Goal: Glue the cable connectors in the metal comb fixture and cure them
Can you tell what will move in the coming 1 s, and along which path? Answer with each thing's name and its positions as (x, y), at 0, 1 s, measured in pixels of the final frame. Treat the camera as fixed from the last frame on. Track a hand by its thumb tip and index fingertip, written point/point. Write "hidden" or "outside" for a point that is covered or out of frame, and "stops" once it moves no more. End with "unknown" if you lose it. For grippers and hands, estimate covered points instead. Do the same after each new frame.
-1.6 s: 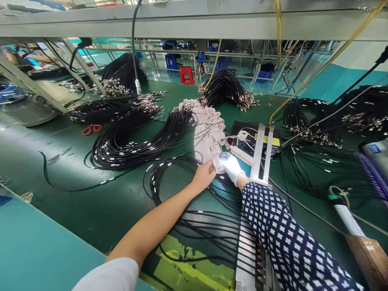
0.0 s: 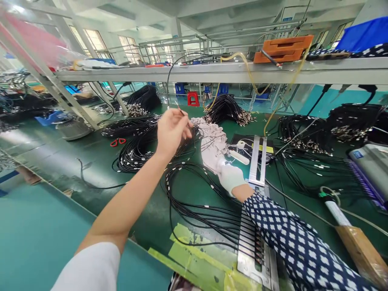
black cable with metal connector: (168, 179) (165, 148)
left hand: (191, 115)/(184, 116) (159, 148)/(151, 153)
right hand: (220, 173)/(221, 163) (206, 151)/(202, 155)

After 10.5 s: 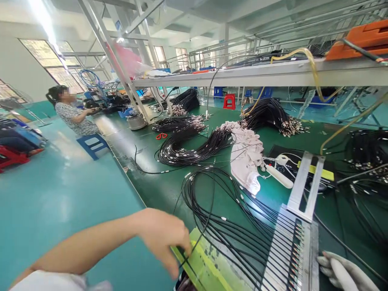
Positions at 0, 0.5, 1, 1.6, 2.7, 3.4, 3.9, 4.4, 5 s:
black cable with metal connector: (182, 205) (179, 256) (162, 238) (195, 243) (195, 235) (195, 235) (195, 235) (195, 235) (183, 232)

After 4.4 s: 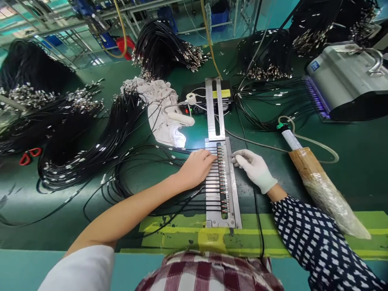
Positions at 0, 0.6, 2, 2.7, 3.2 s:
black cable with metal connector: (124, 235) (117, 239) (117, 221) stops
left hand: (209, 166)/(215, 163) (195, 205)/(194, 208) (198, 201)/(209, 198) (215, 200)/(222, 199) (222, 210)/(226, 209)
right hand: (235, 155)/(232, 157) (203, 202)/(207, 203) (237, 167)/(234, 167) (299, 158)/(316, 145) (302, 173)/(320, 153)

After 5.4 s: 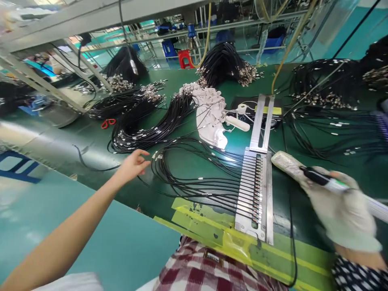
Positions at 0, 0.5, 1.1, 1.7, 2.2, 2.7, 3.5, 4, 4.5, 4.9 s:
glue syringe with green cap: (352, 195) (352, 193) (321, 191) (316, 189) (313, 186) (314, 186) (314, 184) (313, 183) (316, 189) (314, 185)
tape-wrapped cardboard sleeve: (291, 167) (317, 166) stops
left hand: (154, 162)/(149, 157) (191, 153)/(191, 144) (246, 175)/(251, 170) stops
right hand: (325, 180)/(312, 171) (315, 172)/(316, 164) (279, 181)/(280, 175) (275, 181)/(277, 174) (274, 178)/(275, 173) (275, 180)/(276, 174) (275, 178)/(277, 173) (276, 176)/(276, 172) (277, 183)/(278, 178) (277, 180)/(277, 175)

